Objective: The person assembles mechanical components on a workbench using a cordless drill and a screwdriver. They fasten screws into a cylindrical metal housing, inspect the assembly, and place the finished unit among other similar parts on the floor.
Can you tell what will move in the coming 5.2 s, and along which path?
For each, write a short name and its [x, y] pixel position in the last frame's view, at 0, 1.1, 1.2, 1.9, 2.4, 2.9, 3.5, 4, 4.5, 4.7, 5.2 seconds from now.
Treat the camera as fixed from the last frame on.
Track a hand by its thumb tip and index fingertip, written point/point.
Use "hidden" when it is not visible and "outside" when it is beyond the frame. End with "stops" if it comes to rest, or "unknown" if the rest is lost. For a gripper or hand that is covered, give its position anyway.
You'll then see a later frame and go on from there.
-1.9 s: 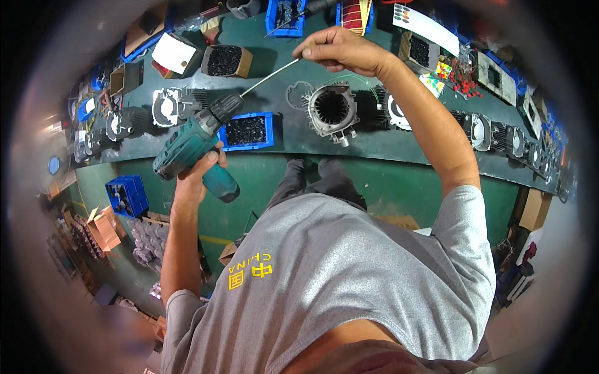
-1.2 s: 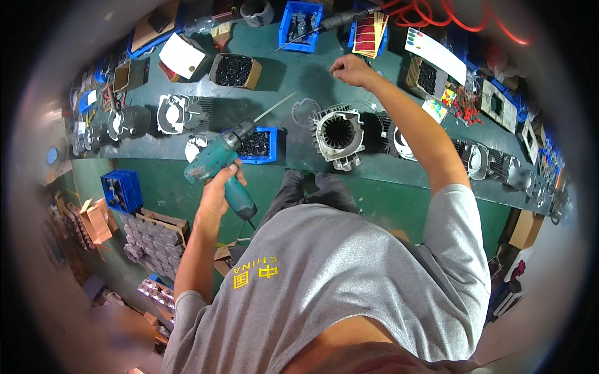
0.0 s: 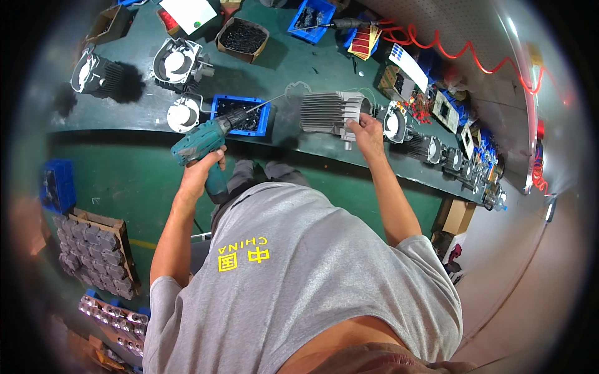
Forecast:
teal cordless drill: [201, 143] [205, 138] [205, 138] [209, 138] [209, 141] [249, 110] [274, 104] [267, 100] [277, 89] stops
finned metal housing with green wires: [335, 114] [327, 140] [328, 140] [322, 142] [321, 135] [326, 123] [324, 128] stops
left hand: [222, 152]/[223, 147] [224, 148]/[225, 144] [225, 148]/[226, 144] [229, 150]/[230, 146] [228, 153]/[229, 148] [249, 131]/[249, 113] [252, 103]/[265, 89] [247, 102]/[261, 86] [361, 115]/[362, 106] [358, 118]/[356, 113] [361, 104]/[361, 100]
right hand: [348, 121]/[348, 117] [362, 158]/[356, 147] [362, 158]/[356, 147] [360, 158]/[352, 147] [343, 150]/[339, 140] [321, 141]/[323, 132] [311, 148]/[317, 136] [303, 148]/[308, 135] [298, 150]/[302, 136] [296, 147]/[300, 134] [299, 154]/[302, 140]

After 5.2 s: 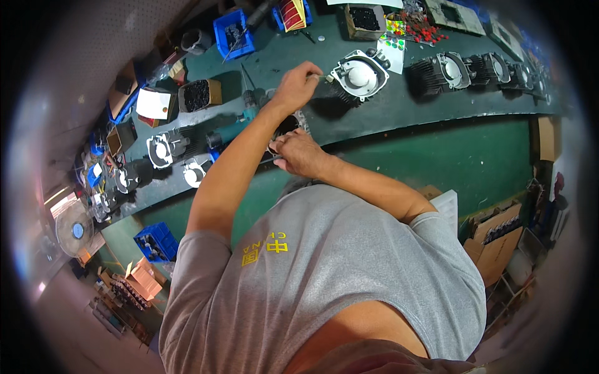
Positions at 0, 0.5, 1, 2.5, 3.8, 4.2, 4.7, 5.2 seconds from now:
finned metal housing with green wires: [291, 127] [278, 134] [272, 129] [243, 252] [296, 269] [281, 283] [276, 287] [263, 323]
left hand: [315, 79]/[316, 74] [263, 132]/[253, 123] [249, 144]/[253, 143] [249, 266]/[251, 260] [304, 271]/[305, 269] [287, 285]/[290, 281] [280, 289]/[281, 286] [266, 324]/[267, 322]
right hand: [280, 164]/[277, 150] [326, 120]/[324, 117] [315, 114]/[311, 118] [237, 225]/[239, 220] [225, 172]/[228, 167] [195, 209]/[196, 206] [186, 246]/[185, 244] [201, 280]/[202, 278]

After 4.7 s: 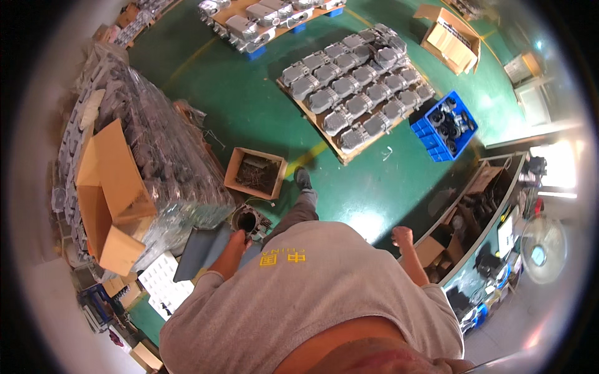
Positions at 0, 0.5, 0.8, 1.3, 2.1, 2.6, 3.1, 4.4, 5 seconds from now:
finned metal housing with green wires: [250, 223] [236, 123] [244, 60] [249, 24] [239, 14] outside outside [392, 7] [406, 29]
left hand: [243, 229]/[245, 230] [230, 133]/[232, 136] [233, 71]/[235, 73] [239, 28]/[242, 31] [230, 18]/[230, 20] outside outside [391, 5]/[391, 9] [402, 25]/[401, 27]
right hand: [391, 230]/[391, 232] [366, 167]/[365, 170] [355, 133]/[356, 135] [325, 77]/[325, 82] [288, 76]/[288, 81] [312, 52]/[311, 55] [322, 30]/[319, 33] [343, 3]/[340, 6] outside

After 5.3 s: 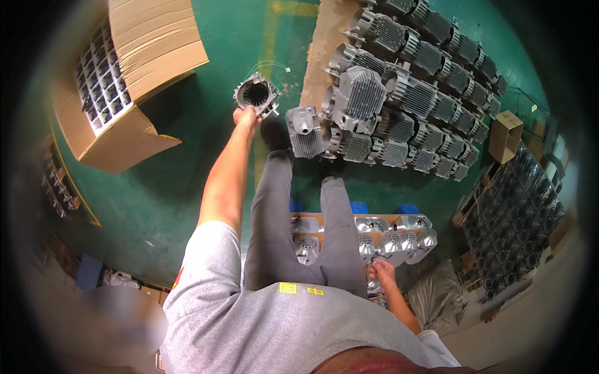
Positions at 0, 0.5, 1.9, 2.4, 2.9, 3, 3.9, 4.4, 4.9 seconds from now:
finned metal housing with green wires: [256, 94] [273, 91] [279, 96] stops
silver housing with white disc: [305, 132] [305, 132] [303, 136] [304, 143] [307, 143] [307, 144] [308, 147] [305, 144] [309, 141]
left hand: [251, 105]/[251, 107] [265, 103]/[264, 102] [299, 142]/[291, 147] [302, 158]/[293, 157] [307, 161]/[295, 158] [308, 162]/[296, 158] [309, 165]/[295, 160] [307, 160]/[293, 159] [308, 153]/[290, 153]

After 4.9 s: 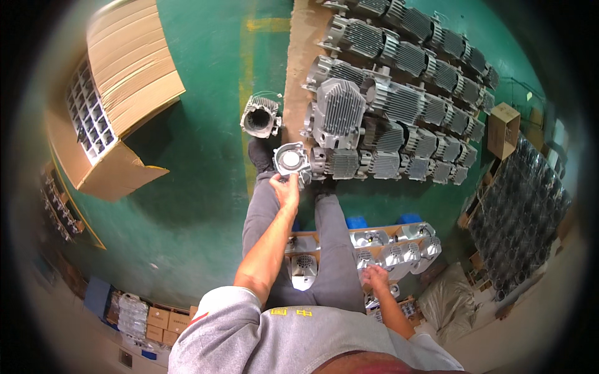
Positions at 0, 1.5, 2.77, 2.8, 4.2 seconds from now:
left hand: [293, 173]/[277, 175] [295, 150]/[281, 146] [219, 265]/[218, 258] [213, 265]/[212, 258] [97, 105]/[101, 113]
right hand: [369, 266]/[368, 265] [372, 262]/[371, 258] [402, 252]/[399, 249] [398, 254]/[396, 250] [370, 53]/[365, 56]

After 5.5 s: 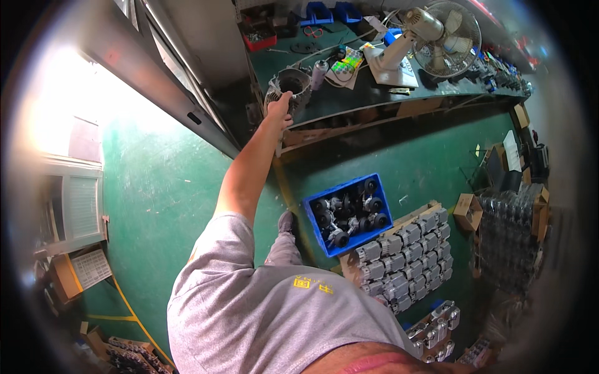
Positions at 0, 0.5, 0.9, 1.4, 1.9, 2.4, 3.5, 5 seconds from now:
open gray metal housing: [290, 87] [293, 105] [303, 101] [282, 102] [354, 234] [375, 316] [370, 344] [347, 334]
left hand: [295, 93]/[286, 102] [294, 116]/[291, 116] [297, 111]/[291, 111] [273, 102]/[277, 103] [333, 215]/[333, 218] [362, 297]/[358, 298] [353, 331]/[349, 330] [333, 330]/[334, 322]
right hand: [363, 300]/[361, 299] [362, 302]/[362, 302] [355, 302]/[354, 303] [333, 319]/[330, 318] [332, 339]/[329, 337] [298, 357]/[295, 356] outside [354, 346]/[355, 344]

